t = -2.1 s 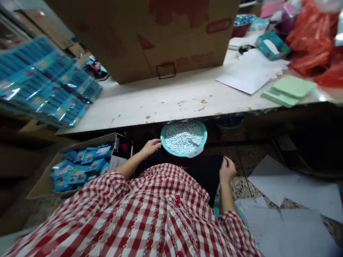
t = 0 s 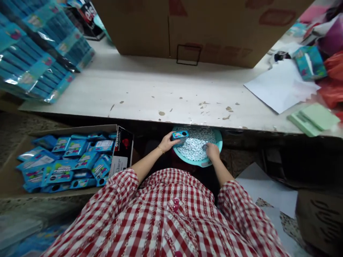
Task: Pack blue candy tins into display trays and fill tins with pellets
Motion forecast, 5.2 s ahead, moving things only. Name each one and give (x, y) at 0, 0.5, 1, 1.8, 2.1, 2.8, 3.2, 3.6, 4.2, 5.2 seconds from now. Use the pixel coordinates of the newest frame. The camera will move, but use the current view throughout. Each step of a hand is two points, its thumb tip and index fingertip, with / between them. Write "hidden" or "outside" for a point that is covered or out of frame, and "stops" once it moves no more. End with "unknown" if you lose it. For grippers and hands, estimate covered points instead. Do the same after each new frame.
long metal scoop: (205, 147) (206, 147) (205, 144) (203, 136) (208, 135) (198, 142) (204, 137) (202, 134) hidden (201, 136)
blue candy tin: (180, 134) (181, 141) (189, 145) (190, 139) (189, 139) (182, 136) (187, 136) (188, 138) stops
left hand: (180, 141)/(178, 135) (183, 149)/(179, 138) (188, 158)/(191, 137) (189, 148)/(189, 130) (189, 148)/(189, 130) (188, 147)/(181, 128) (187, 145)/(186, 128) (189, 146)/(189, 130) (192, 148)/(187, 129) (190, 147)/(190, 131)

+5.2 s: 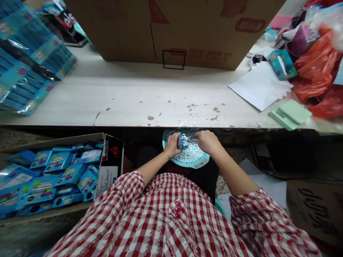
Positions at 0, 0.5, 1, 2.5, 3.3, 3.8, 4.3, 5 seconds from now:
long metal scoop: (191, 138) (192, 147) hidden (199, 135) (206, 135) (206, 144) (207, 150) (205, 151)
blue candy tin: (182, 141) (178, 139) (173, 139) (177, 142) (181, 102) stops
blue candy tin: hidden hidden hidden hidden hidden (88, 157) (80, 147) (151, 181)
left hand: (182, 149)/(181, 133) (182, 149)/(175, 132) (178, 149)/(171, 131) (175, 151)/(176, 134) (188, 113)/(173, 100) (97, 163)/(93, 152) (86, 152)/(81, 144) (153, 178)/(162, 172)
right hand: (201, 139)/(196, 138) (197, 147)/(193, 146) unknown

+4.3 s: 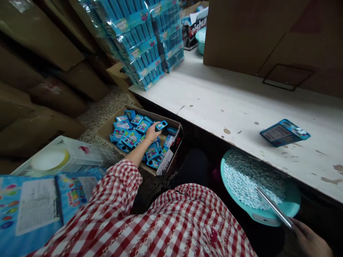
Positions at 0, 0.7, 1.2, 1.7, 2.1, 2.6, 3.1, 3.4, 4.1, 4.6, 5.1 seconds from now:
long metal scoop: (275, 208) (271, 207) (263, 194) (255, 182) (280, 188) (282, 188) (254, 186) (256, 185) (278, 187) (266, 193) (258, 186)
blue candy tin: (161, 126) (203, 194) (199, 183) (233, 169) (252, 171) (257, 178) (244, 172) (246, 172) (255, 178) (241, 170) (242, 169)
left hand: (162, 131)/(162, 124) (210, 195)/(215, 193) (207, 185)/(210, 176) (235, 173)/(233, 161) (253, 179)/(256, 169) (254, 183)/(261, 175) (248, 172)/(240, 164) (248, 175)/(243, 163) (251, 182)/(258, 175) (245, 172)/(241, 163) (243, 172)/(241, 162)
right hand: (293, 224)/(288, 224) (290, 226)/(279, 215) unknown

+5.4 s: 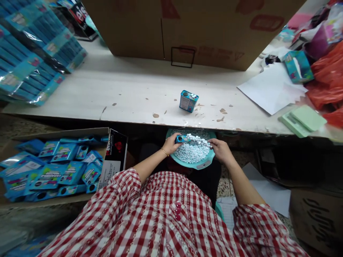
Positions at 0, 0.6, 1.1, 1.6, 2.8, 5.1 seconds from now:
long metal scoop: (200, 141) (197, 141) (195, 147) (198, 145) (196, 147) (205, 152)
blue candy tin: (182, 139) (184, 141) (182, 139) (178, 138) (181, 138) (191, 100)
left hand: (182, 144)/(181, 136) (184, 146)/(186, 138) (182, 140)/(178, 135) (178, 140)/(175, 133) (181, 139)/(178, 135) (191, 108)/(185, 96)
right hand: (210, 144)/(205, 144) (212, 143)/(206, 143) (198, 149)/(194, 146) (207, 148)/(203, 147) (202, 149)/(198, 146) (215, 159)/(213, 156)

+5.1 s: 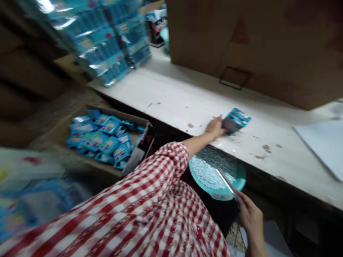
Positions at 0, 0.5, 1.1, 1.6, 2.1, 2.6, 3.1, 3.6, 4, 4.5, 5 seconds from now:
long metal scoop: (227, 183) (226, 178) (220, 175) (227, 178) (225, 177) (210, 165) (222, 168) (222, 169) (233, 180) (215, 171) (226, 169)
blue candy tin: hidden (122, 138) (118, 133) (174, 164) (169, 171) (170, 171) (194, 161) (206, 160) (204, 156) (207, 160) (204, 154)
left hand: (229, 132)/(227, 118) (135, 140)/(132, 136) (126, 140)/(116, 128) (177, 154)/(179, 161) (171, 168)/(175, 160) (163, 187)/(176, 171) (191, 164)/(191, 154) (205, 165)/(206, 156) (203, 161)/(202, 152) (207, 160)/(204, 152) (201, 158)/(201, 150)
right hand: (238, 198)/(236, 193) (232, 190)/(233, 186) (227, 184)/(227, 181) (236, 187)/(232, 182) (233, 185)/(227, 179) (216, 170)/(212, 167) (232, 179)/(226, 175) (236, 178)/(229, 175) (245, 189)/(238, 185) (218, 173)/(215, 169) (236, 179)/(230, 174)

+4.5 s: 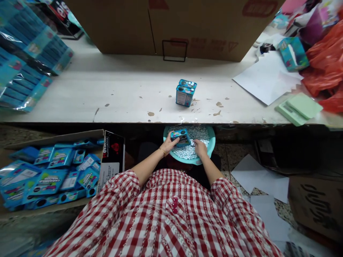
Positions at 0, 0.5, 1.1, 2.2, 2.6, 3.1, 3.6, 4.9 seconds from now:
long metal scoop: (193, 143) (198, 137) (200, 136) (192, 136) (202, 141) (190, 141) (191, 137) (200, 136)
blue candy tin: (181, 138) (175, 134) (178, 135) (177, 137) (176, 136) (170, 135) (177, 138) (177, 137)
left hand: (180, 137)/(176, 132) (174, 139)/(171, 132) (177, 140)/(175, 133) (177, 141)/(177, 133) (175, 140)/(173, 133) (171, 140)/(166, 134) (177, 141)/(176, 134) (176, 141)/(173, 134)
right hand: (196, 143)/(193, 142) (208, 140)/(203, 139) (212, 141)/(207, 139) (205, 138)/(199, 139) (213, 143)/(207, 142) (197, 142)/(194, 142) (206, 140)/(200, 139) (212, 142)/(207, 137)

